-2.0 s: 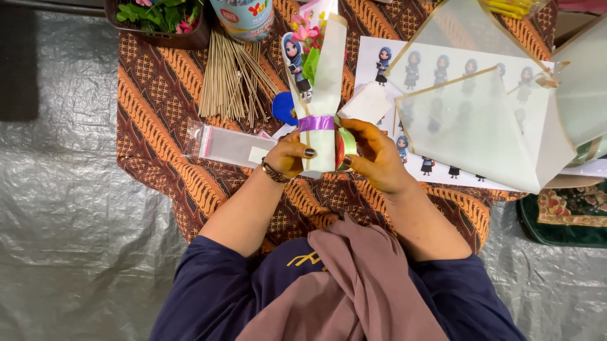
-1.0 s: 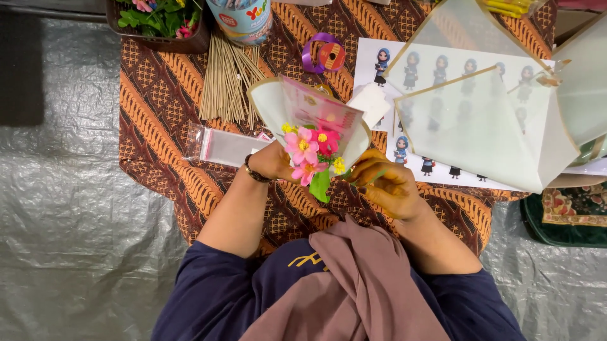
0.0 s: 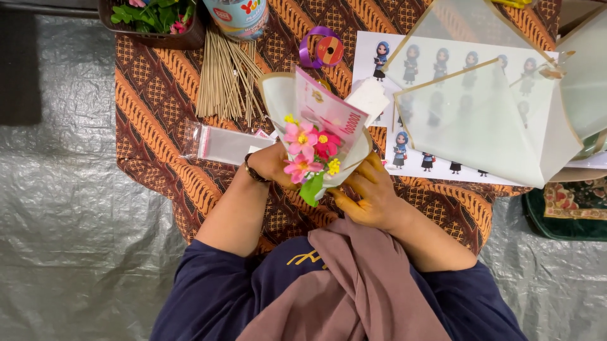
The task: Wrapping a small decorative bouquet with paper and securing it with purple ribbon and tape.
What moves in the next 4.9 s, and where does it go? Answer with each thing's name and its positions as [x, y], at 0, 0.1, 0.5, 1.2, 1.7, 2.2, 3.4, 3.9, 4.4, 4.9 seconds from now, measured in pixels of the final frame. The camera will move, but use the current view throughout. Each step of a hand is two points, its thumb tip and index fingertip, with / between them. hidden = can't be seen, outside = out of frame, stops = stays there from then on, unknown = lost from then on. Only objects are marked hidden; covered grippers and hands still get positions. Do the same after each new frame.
paper-wrapped flower bouquet: [315, 134] [315, 137] [312, 132] [304, 87] [325, 92] [326, 91] [324, 91] [320, 91] [305, 92] [310, 98]
green ribbon spool: hidden hidden hidden [343, 163] [330, 182] stops
left hand: [298, 169]/[308, 160] [299, 167]/[308, 161] [298, 185]/[315, 157] [315, 137]/[314, 128] [325, 146]/[320, 130] [327, 144]/[321, 126] [329, 149]/[323, 129] [330, 149]/[328, 132] [339, 146]/[329, 130] [341, 157]/[338, 138]
right hand: [328, 188]/[330, 177] [327, 188]/[326, 178] [332, 196]/[326, 190] [357, 142]/[358, 141] [346, 148]/[343, 149] [340, 156]/[341, 156] [341, 150]/[343, 151] [343, 146]/[348, 140] [338, 152]/[344, 140] [346, 151]/[350, 141]

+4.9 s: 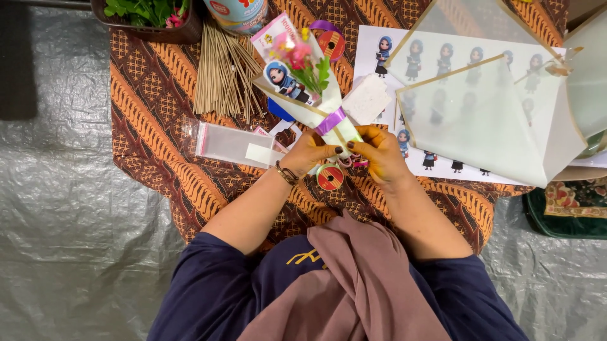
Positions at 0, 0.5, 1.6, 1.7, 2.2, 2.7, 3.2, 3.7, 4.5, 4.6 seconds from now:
paper-wrapped flower bouquet: [309, 90] [325, 84] [331, 84] [335, 81] [323, 81] [310, 87] [292, 99] [291, 100] [288, 108] [289, 94]
green ribbon spool: [329, 177] [324, 177] [314, 173] [318, 169] [320, 172] [321, 169] [322, 167] stops
left hand: [341, 151]/[338, 132] [343, 152]/[336, 137] [328, 145]/[334, 137] [334, 145]/[334, 142] [335, 147]/[337, 145] [331, 147]/[334, 143] [330, 146]/[332, 142] [329, 147]/[332, 143] [331, 147]/[334, 148] [334, 140]/[333, 144]
right hand: [346, 146]/[351, 135] [366, 136]/[364, 127] [374, 140]/[372, 125] [375, 138]/[373, 125] [360, 137]/[364, 123] [349, 133]/[359, 118] [338, 137]/[346, 122] [339, 137]/[347, 122] [337, 141]/[338, 125] [334, 143]/[334, 127]

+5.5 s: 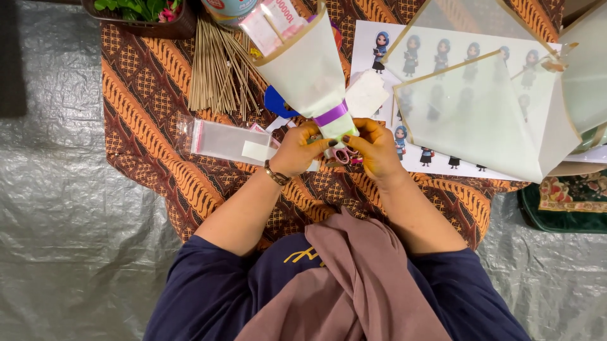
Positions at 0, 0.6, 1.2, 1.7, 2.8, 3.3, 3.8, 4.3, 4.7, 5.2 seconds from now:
paper-wrapped flower bouquet: [309, 76] [311, 74] [295, 80] [305, 75] [282, 60] [251, 81] stops
green ribbon spool: [321, 140] [323, 127] hidden hidden [315, 137] [297, 135] hidden hidden hidden hidden
pink-handled scissors: [338, 153] [338, 153] [338, 153] [338, 153] [332, 129] [336, 134] [336, 144] [339, 153] [351, 148] [340, 188]
left hand: [332, 143]/[331, 133] [336, 137]/[330, 127] [325, 136]/[315, 123] [324, 138]/[314, 126] [295, 125]/[286, 112] [271, 138]/[262, 128] [270, 133]/[266, 119] [273, 135]/[269, 121] stops
right hand: [342, 141]/[347, 127] [342, 132]/[359, 122] [326, 151]/[321, 140] [333, 141]/[333, 124] [344, 155]/[345, 142] [358, 149]/[358, 134] [353, 163]/[358, 147] [355, 175]/[361, 162] [364, 171]/[370, 156] [345, 200]/[338, 184]

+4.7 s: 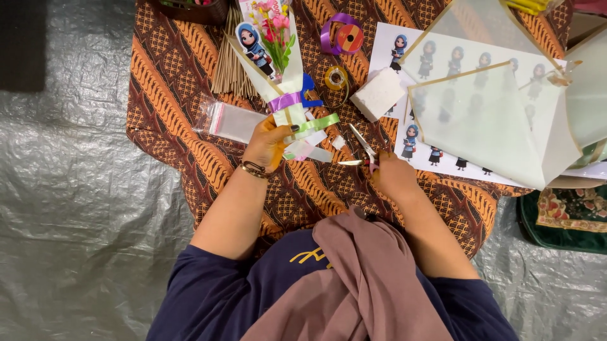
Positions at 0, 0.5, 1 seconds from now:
pink-handled scissors: [366, 148] [355, 186] [326, 169]
right hand: [376, 172]/[382, 158] [357, 198]/[351, 183] [329, 194]/[326, 168]

